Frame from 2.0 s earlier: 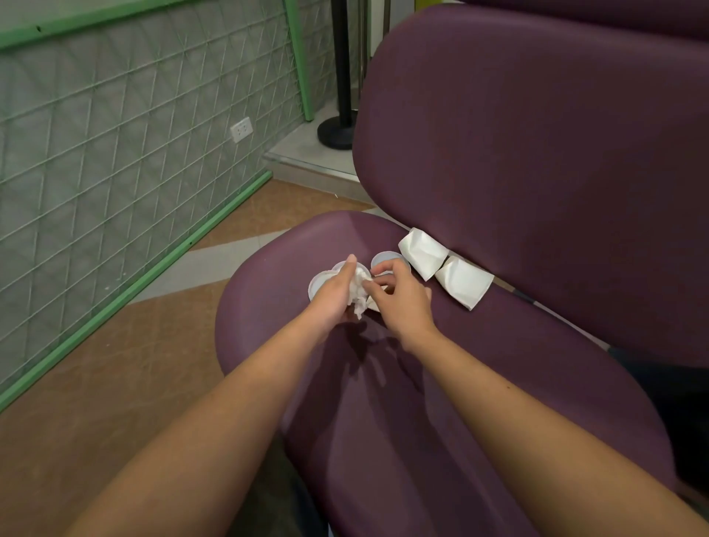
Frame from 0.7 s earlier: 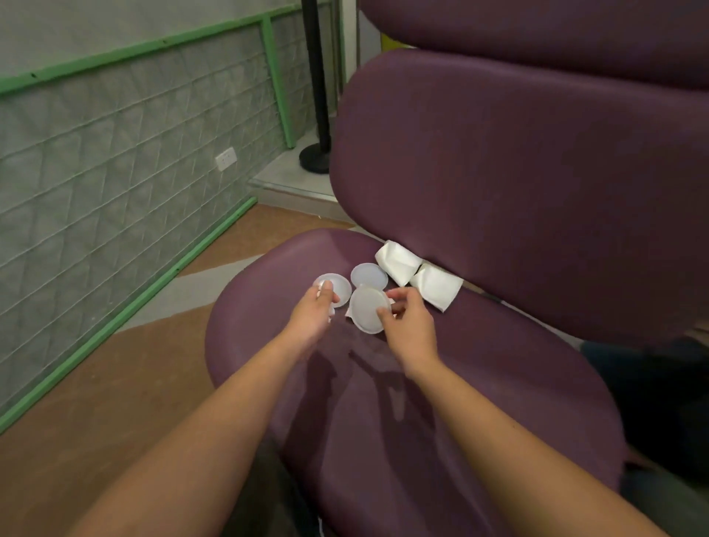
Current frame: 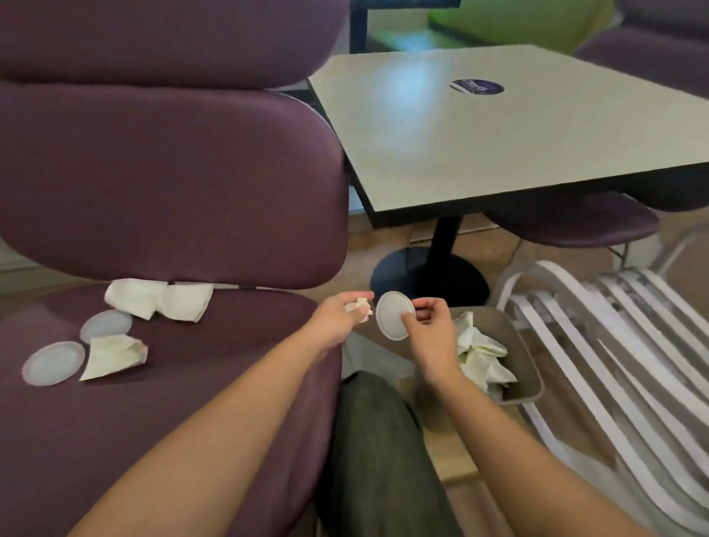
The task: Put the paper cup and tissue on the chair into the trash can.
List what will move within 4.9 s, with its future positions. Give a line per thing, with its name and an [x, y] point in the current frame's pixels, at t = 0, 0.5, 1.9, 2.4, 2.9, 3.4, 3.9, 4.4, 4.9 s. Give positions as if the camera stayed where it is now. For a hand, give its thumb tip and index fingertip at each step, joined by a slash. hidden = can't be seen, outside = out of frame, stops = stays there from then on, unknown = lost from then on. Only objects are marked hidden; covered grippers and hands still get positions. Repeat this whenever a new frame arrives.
crumpled white tissue: [359, 308] [438, 332] hidden hidden hidden hidden hidden hidden hidden
flattened white paper cup: [113, 355] [113, 355] [113, 355] [113, 355] [141, 353] [121, 336] [228, 316] [383, 335] [449, 347]
flattened white paper cup: [185, 301] [185, 301] [185, 301] [185, 301] [185, 300] [179, 298] [274, 300] [434, 323] hidden
left hand: [367, 308]/[374, 296] [439, 327]/[439, 319] [296, 315]/[306, 309] [168, 350]/[174, 331] [142, 359]/[131, 328] [126, 331]/[105, 324] [211, 298]/[213, 303] [387, 298]/[367, 306] [456, 312]/[439, 315]
right hand: [404, 311]/[413, 304] [469, 333]/[471, 321] [320, 323]/[316, 319] [217, 331]/[210, 325] [186, 329]/[187, 301] [190, 304]/[185, 297] [282, 308]/[283, 291] [458, 322]/[461, 308] [482, 335]/[480, 326]

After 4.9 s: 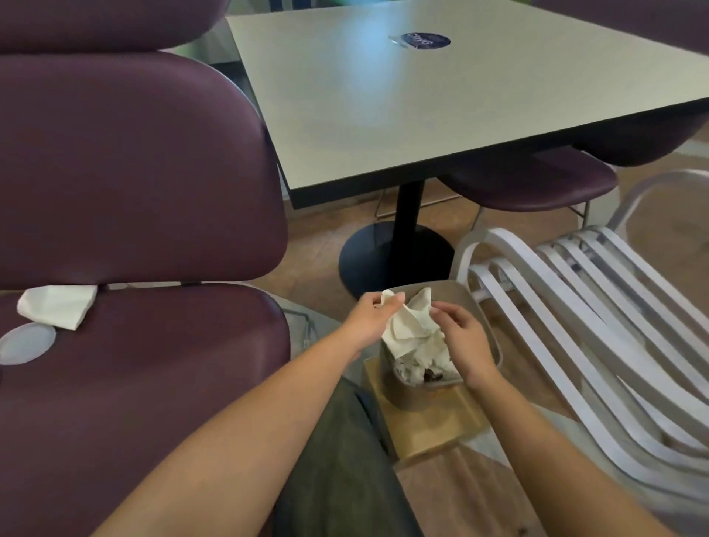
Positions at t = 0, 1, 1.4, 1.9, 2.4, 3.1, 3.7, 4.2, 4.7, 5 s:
round translucent plastic lid: outside outside outside outside outside outside [122, 340] [322, 306] [401, 327] [429, 329]
round translucent plastic lid: [24, 343] [24, 343] [24, 343] [24, 343] [28, 343] [20, 343] [171, 315] [376, 311] hidden hidden
left hand: [403, 291]/[390, 295] [339, 286]/[338, 281] [196, 303]/[193, 297] [8, 379]/[6, 364] outside outside [105, 340]/[89, 320] [310, 306]/[308, 284] [391, 324]/[387, 304] [416, 324]/[414, 307]
right hand: [432, 312]/[431, 303] [364, 294]/[364, 283] [219, 315]/[225, 294] [73, 362]/[73, 341] [28, 367]/[28, 336] [13, 344]/outside [177, 311]/[171, 302] [389, 306]/[388, 290] [436, 326]/[434, 314] [442, 324]/[440, 313]

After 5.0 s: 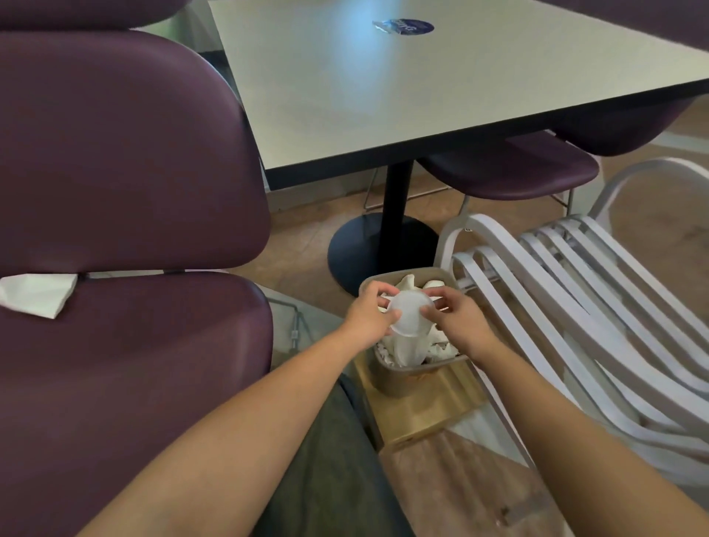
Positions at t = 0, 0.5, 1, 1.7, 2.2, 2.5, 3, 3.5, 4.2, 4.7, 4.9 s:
flattened white paper cup: [38, 295] [38, 295] [38, 295] [38, 295] [40, 291] [42, 307] [119, 309] [286, 299] [414, 318] [407, 321] [393, 317]
left hand: [397, 308]/[395, 291] [363, 295]/[365, 281] [209, 293]/[211, 286] [27, 316]/[11, 302] [18, 296]/outside [15, 299]/outside [85, 303]/[83, 292] [265, 283]/[267, 265] [419, 329]/[408, 303] [394, 315]/[397, 304] [375, 303]/[378, 293]
right hand: [423, 307]/[421, 297] [414, 306]/[408, 292] [235, 285]/[238, 265] [79, 316]/[84, 298] [40, 300]/[69, 302] [49, 310]/[73, 287] [123, 318]/[130, 270] [297, 291]/[299, 276] [428, 303]/[419, 300] [438, 325]/[430, 302] [418, 309]/[411, 288]

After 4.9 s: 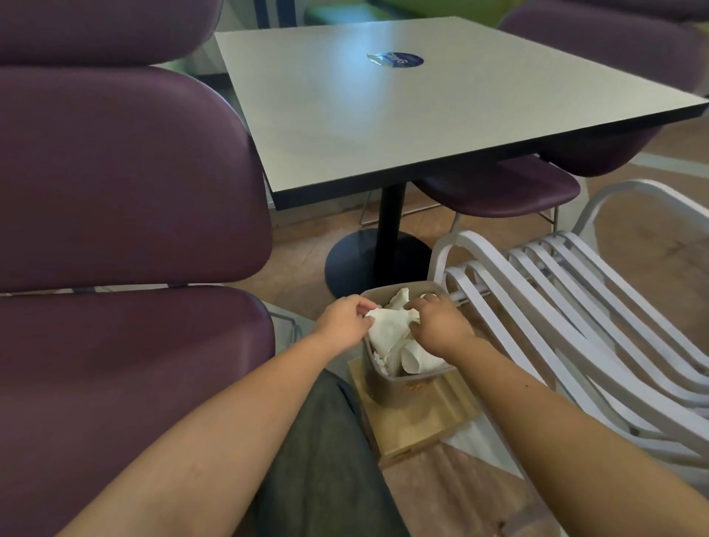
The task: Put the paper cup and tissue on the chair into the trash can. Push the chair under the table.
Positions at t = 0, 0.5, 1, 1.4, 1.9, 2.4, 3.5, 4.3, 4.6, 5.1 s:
purple padded chair: [116, 227] [116, 227] [116, 227] [116, 227] [120, 167] [125, 180] outside outside outside outside
left hand: [372, 315]/[376, 306] [231, 289]/[223, 265] outside outside outside outside outside outside outside outside
right hand: [413, 321]/[406, 302] [274, 295]/[276, 264] [53, 191]/[68, 146] outside outside outside outside outside outside outside

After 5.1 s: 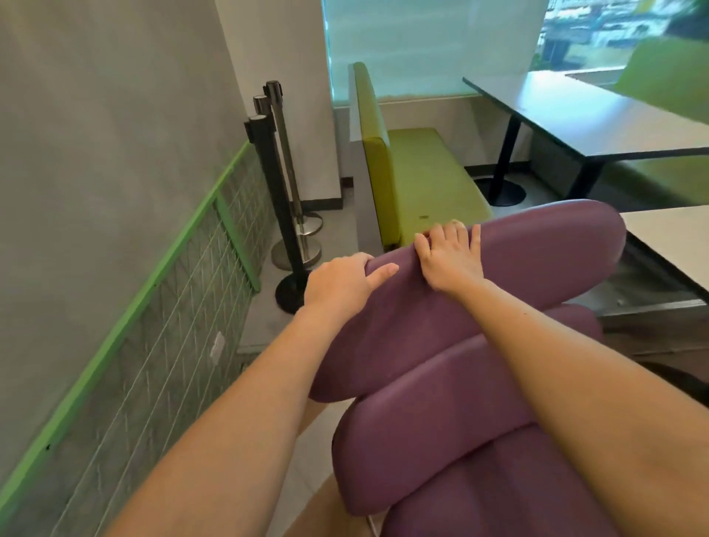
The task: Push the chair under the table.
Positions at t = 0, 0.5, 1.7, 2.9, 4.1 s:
purple padded chair: [449, 404] [403, 445] outside outside hidden
left hand: [395, 263]/[371, 265] [343, 296]/[323, 299] [184, 535]/[217, 487] outside unknown
right hand: [423, 237]/[429, 239] [376, 261]/[387, 249] [246, 453]/[310, 417] outside unknown

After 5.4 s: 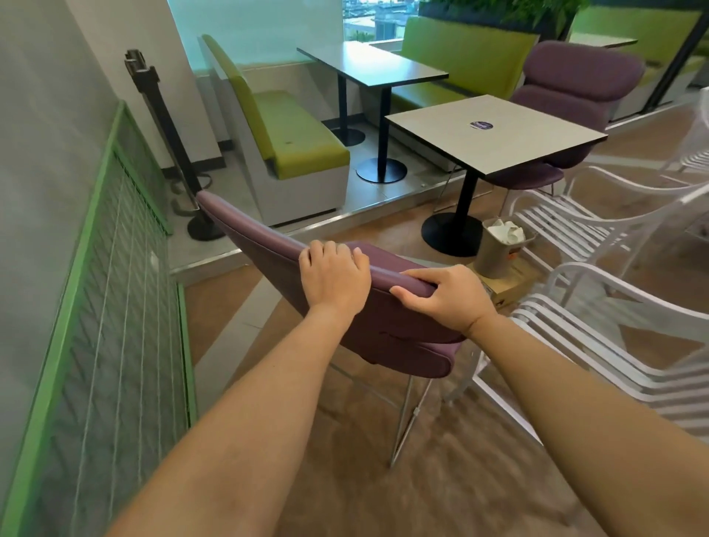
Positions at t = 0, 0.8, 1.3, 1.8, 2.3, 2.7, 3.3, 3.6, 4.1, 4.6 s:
purple padded chair: [377, 327] [336, 305] [344, 317] [353, 288] [345, 235] [337, 220] [347, 174] [347, 157] [337, 133] [335, 128]
left hand: [353, 252]/[341, 264] [284, 225]/[284, 231] [304, 235]/[297, 259] [326, 215]/[317, 241] [338, 180]/[334, 194] [334, 173]/[322, 189] [344, 135]/[336, 150] [344, 120]/[337, 133] [337, 104]/[332, 116] [335, 96]/[331, 109]
right hand: [396, 286]/[396, 277] [323, 273]/[371, 277] [355, 283]/[401, 280] [372, 252]/[413, 251] [359, 184]/[375, 202] [352, 175]/[369, 193] [358, 134]/[371, 151] [356, 121]/[368, 136] [347, 104]/[357, 119] [345, 97]/[355, 109]

